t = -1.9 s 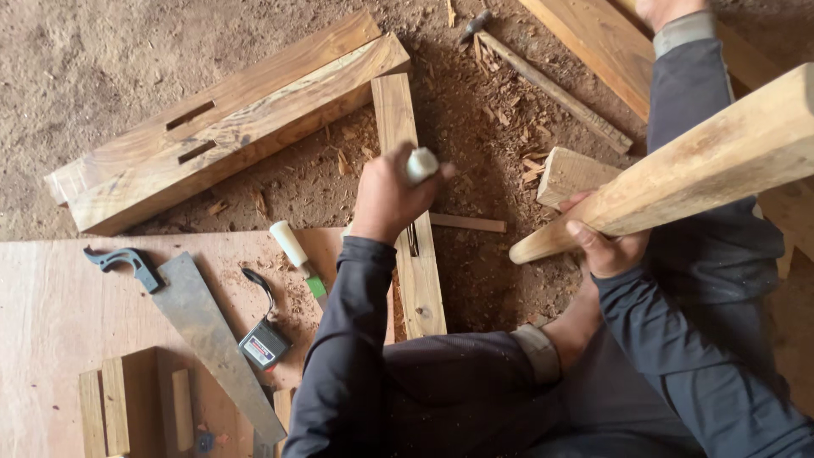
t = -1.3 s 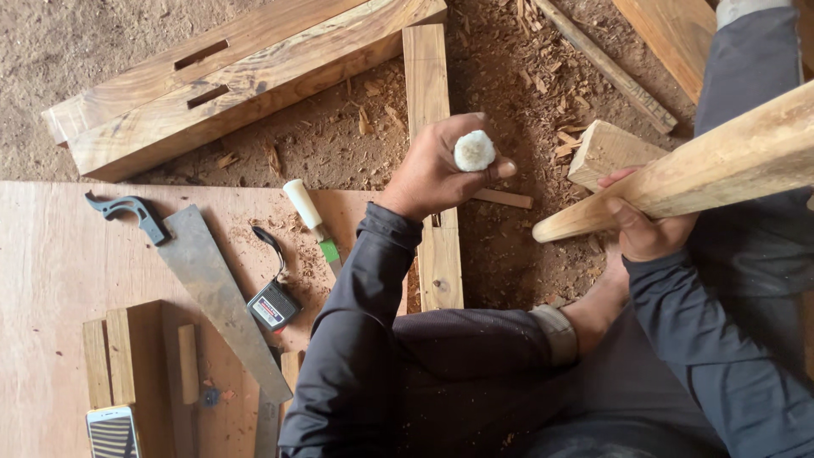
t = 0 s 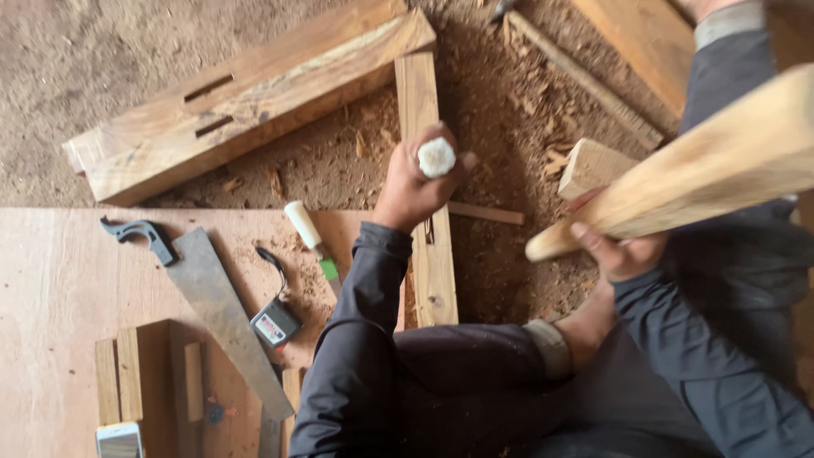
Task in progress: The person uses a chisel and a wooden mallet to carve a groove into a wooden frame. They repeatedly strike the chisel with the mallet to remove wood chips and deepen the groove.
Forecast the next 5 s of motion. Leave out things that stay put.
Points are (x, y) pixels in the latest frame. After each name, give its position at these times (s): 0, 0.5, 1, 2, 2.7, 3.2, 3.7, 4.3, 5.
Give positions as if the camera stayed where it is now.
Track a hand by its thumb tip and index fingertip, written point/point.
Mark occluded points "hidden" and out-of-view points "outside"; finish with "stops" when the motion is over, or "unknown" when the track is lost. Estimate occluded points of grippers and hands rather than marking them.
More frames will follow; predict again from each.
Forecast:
wooden club mallet: (687, 172) (489, 132) (498, 104) (490, 170) (462, 176) (596, 202) (618, 199) (625, 202) (637, 184)
wide chisel with worn white handle: (432, 170) (413, 172) (410, 175) (406, 187) (400, 190) (415, 264) (392, 121) (335, 229) (389, 211)
left hand: (475, 160)/(451, 163) (441, 170)/(438, 162) (449, 169)/(428, 174) (428, 162)/(411, 133) (427, 177)/(421, 152) (443, 261)/(431, 265) (415, 84)/(409, 105) (350, 192)/(346, 203) (419, 187)/(404, 204)
right hand: (579, 228)/(594, 196) (540, 221)/(552, 149) (535, 226)/(547, 211) (551, 226)/(561, 162) (527, 231)/(541, 166) (532, 240)/(537, 216) (548, 237)/(566, 201) (546, 233)/(557, 201) (542, 225)/(555, 193)

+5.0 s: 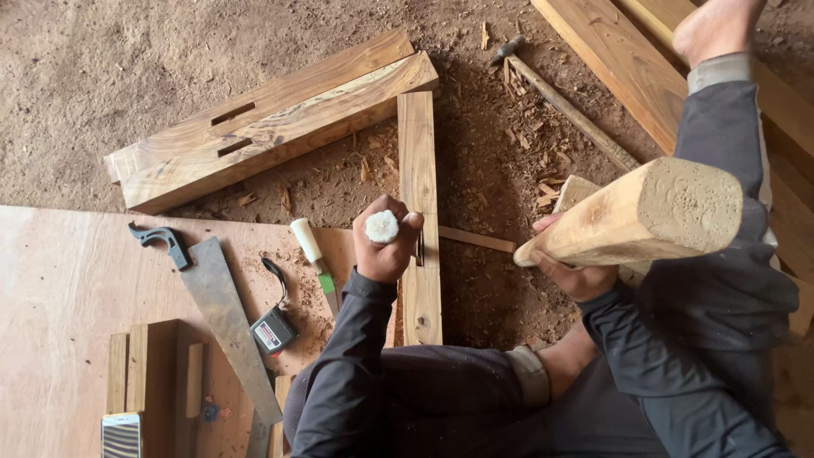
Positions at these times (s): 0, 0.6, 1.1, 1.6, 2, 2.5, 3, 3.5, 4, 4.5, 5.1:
wooden club mallet: (623, 219) (618, 221) (477, 239) (473, 241) (462, 258) (450, 234) (477, 231) (622, 234) (615, 230) (620, 209) (615, 213)
wide chisel with worn white handle: (389, 233) (419, 236) (403, 255) (404, 255) (401, 273) (399, 254) (404, 246) (418, 258) (417, 273) (365, 257) (386, 248)
left hand: (417, 212)/(403, 227) (452, 217)/(434, 228) (435, 228)/(430, 227) (426, 231)/(423, 225) (419, 236)/(416, 231) (426, 237)/(421, 224) (424, 229)/(429, 216) (442, 239)/(432, 241) (444, 256)/(427, 244) (390, 249)/(383, 260) (414, 229)/(396, 243)
right hand: (533, 253)/(546, 224) (535, 263)/(552, 226) (531, 273)/(532, 219) (531, 282)/(531, 219) (516, 285)/(516, 225) (508, 286)/(515, 223) (519, 276)/(530, 229) (548, 268)/(562, 242) (539, 266)/(557, 237) (537, 265)/(553, 238) (536, 260)/(554, 231)

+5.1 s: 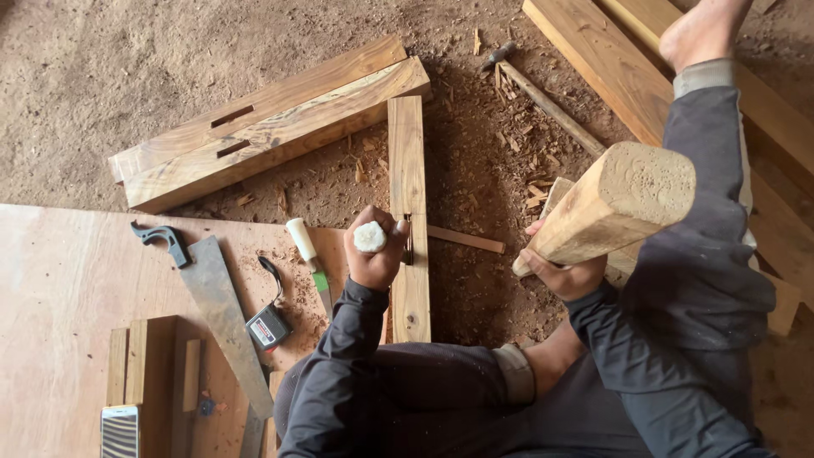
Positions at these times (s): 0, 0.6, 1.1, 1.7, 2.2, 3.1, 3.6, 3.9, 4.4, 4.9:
wooden club mallet: (604, 209) (613, 174) (688, 147) (435, 231) (453, 234) (597, 249) (586, 232) (600, 209) (592, 211) (606, 218)
wide chisel with worn white handle: (378, 242) (378, 267) (381, 275) (383, 278) (402, 285) (397, 191) (331, 190) (323, 225) (328, 264) (328, 264)
white-handled chisel with green tape: (314, 265) (314, 265) (314, 265) (314, 265) (314, 265) (314, 265) (314, 265) (314, 265) (296, 266) (289, 230)
left hand: (405, 223)/(387, 236) (420, 226)/(407, 235) (416, 230)/(406, 238) (416, 229)/(411, 233) (427, 237)/(424, 230) (409, 187)/(403, 190) (302, 243)/(349, 228) (328, 214)/(310, 221) (313, 242)/(297, 242) (310, 221)/(276, 203)
right hand: (527, 254)/(544, 226) (522, 290)/(527, 243) (509, 283)/(514, 233) (494, 279)/(496, 223) (509, 273)/(511, 212) (525, 276)/(534, 254) (512, 264)/(523, 232) (519, 257)/(526, 227) (518, 259)/(535, 218) (526, 258)/(538, 229)

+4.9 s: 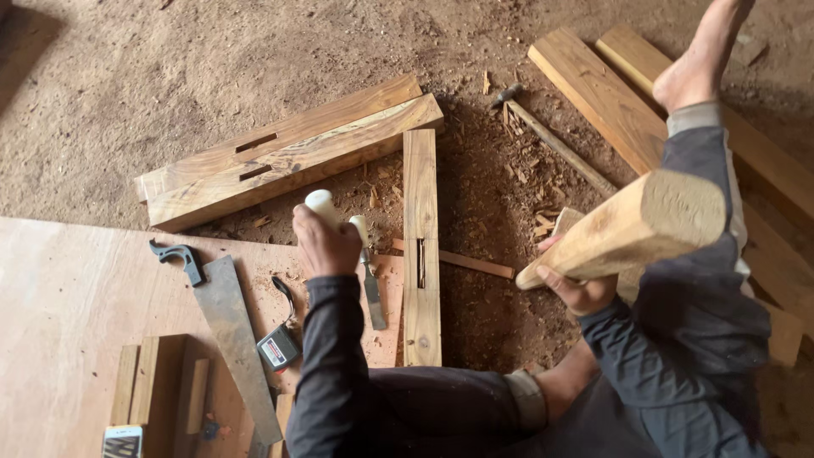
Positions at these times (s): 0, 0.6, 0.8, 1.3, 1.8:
wooden club mallet: (621, 232) (635, 221) (631, 220) (699, 225) (588, 129)
white-handled chisel with green tape: (328, 226) (346, 221) (362, 219) (394, 239) (376, 240)
left hand: (333, 231)/(302, 212) (366, 185)/(358, 192) (389, 193)/(391, 199) (441, 216)/(423, 225) (432, 214)/(416, 220)
right hand: (543, 269)/(554, 242) (545, 263)/(558, 236) (543, 261)/(555, 236) (617, 269)/(669, 199) (535, 267)/(556, 200)

